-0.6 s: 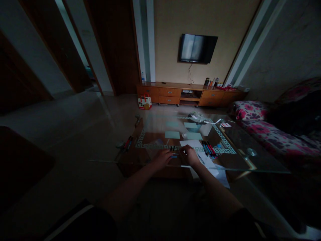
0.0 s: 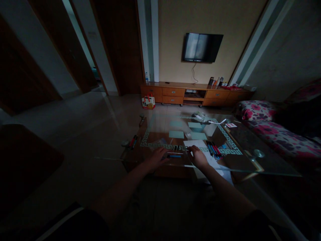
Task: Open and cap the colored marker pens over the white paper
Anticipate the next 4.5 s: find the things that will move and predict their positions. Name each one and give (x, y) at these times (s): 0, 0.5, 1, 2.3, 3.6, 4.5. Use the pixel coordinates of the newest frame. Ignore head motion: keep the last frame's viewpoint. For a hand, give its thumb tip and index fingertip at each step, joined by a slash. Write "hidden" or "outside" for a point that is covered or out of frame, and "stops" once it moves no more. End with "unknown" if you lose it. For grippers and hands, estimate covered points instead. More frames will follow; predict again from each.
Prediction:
blue pen barrel: (174, 156) (174, 156) (175, 156) (172, 147) (175, 150) (182, 155)
left hand: (168, 159)/(169, 153) (167, 159)/(169, 154) (170, 159)/(172, 155) (172, 152)/(173, 152) (177, 153)/(176, 156) (179, 160)/(182, 159)
right hand: (189, 152)/(187, 150) (197, 149)/(195, 149) (188, 156)/(185, 155) unknown

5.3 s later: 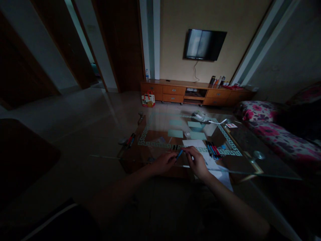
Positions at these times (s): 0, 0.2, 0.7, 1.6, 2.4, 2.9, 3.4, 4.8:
blue pen barrel: (179, 155) (176, 153) (171, 147) (168, 146) (170, 145) (172, 148) (174, 149) (179, 155)
thin pen refill: (176, 153) (176, 153) (176, 153) (176, 153) (176, 153) (177, 152) (178, 154) (185, 151)
left hand: (177, 160)/(179, 159) (175, 158)/(177, 160) (171, 153)/(171, 154) (170, 151)/(170, 153) (170, 150)/(170, 152) (172, 152)/(172, 155) (174, 153)/(174, 156) (177, 159)/(176, 163)

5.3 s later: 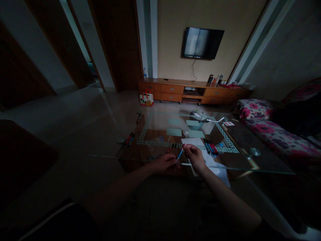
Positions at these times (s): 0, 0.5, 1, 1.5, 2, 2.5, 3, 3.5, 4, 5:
blue pen barrel: (179, 157) (179, 157) (179, 158) (177, 159) (175, 161) (171, 152) stops
thin pen refill: (183, 149) (182, 150) (181, 151) (179, 149) (177, 151) (171, 143) (169, 143) (169, 142) (169, 142) (171, 144)
left hand: (179, 161)/(179, 164) (179, 162)/(178, 164) (180, 164)/(180, 164) (178, 167)/(178, 150) (178, 168)/(178, 150) (174, 158)/(172, 144) (173, 157)/(170, 143) (172, 157)/(170, 143) (172, 157)/(170, 143) (174, 159)/(172, 145)
right hand: (186, 147)/(183, 147) (184, 148)/(182, 149) (182, 149)/(182, 151) (179, 153)/(178, 154) (177, 154)/(176, 155) (182, 150)/(181, 147) (180, 149)/(179, 147) (178, 148)/(177, 147) (178, 147)/(178, 147) (181, 142)/(181, 143)

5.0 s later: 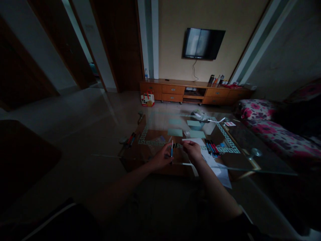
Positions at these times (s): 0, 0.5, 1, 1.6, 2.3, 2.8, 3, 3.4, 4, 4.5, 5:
thin pen refill: (172, 144) (174, 146) (176, 146) (177, 148) (177, 150) (177, 150) (177, 150) (176, 151) hidden hidden hidden
left hand: (175, 159)/(173, 145) (176, 162)/(175, 147) (176, 163)/(176, 148) (176, 165)/(177, 150) (176, 166)/(177, 152) (176, 166)/(177, 153) stops
right hand: (182, 142)/(183, 143) (182, 145)/(182, 140) (181, 145)/(181, 141) (182, 144)/(182, 141) (181, 144)/(181, 141) (180, 144)/(179, 142) (179, 144)/(179, 142) (178, 146)/(178, 143) (178, 145)/(177, 144) (178, 146)/(177, 148) (177, 146)/(175, 148)

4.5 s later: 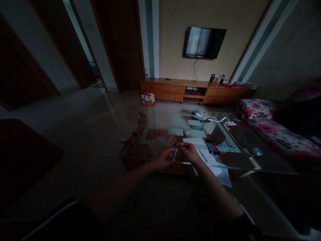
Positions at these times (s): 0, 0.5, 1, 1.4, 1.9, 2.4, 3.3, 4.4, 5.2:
right hand: (179, 145)/(177, 147) (177, 146)/(176, 147) (183, 142)/(182, 144) (180, 148)/(178, 140) (177, 151)/(175, 141) (180, 147)/(178, 140) (183, 141)/(184, 137) (178, 145)/(179, 140) (177, 146)/(178, 141)

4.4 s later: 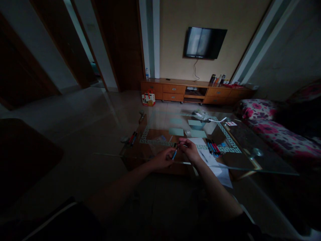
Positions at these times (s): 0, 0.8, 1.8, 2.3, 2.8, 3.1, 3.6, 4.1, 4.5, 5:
left hand: (175, 162)/(176, 151) (174, 160)/(175, 151) (174, 160)/(176, 152) (175, 161)/(175, 154) (174, 155)/(174, 156) (173, 155)/(174, 156) stops
right hand: (179, 145)/(180, 140) (178, 146)/(178, 141) (177, 147)/(177, 144) (177, 147)/(180, 148) (176, 150)/(176, 147) (175, 150)/(174, 149) stops

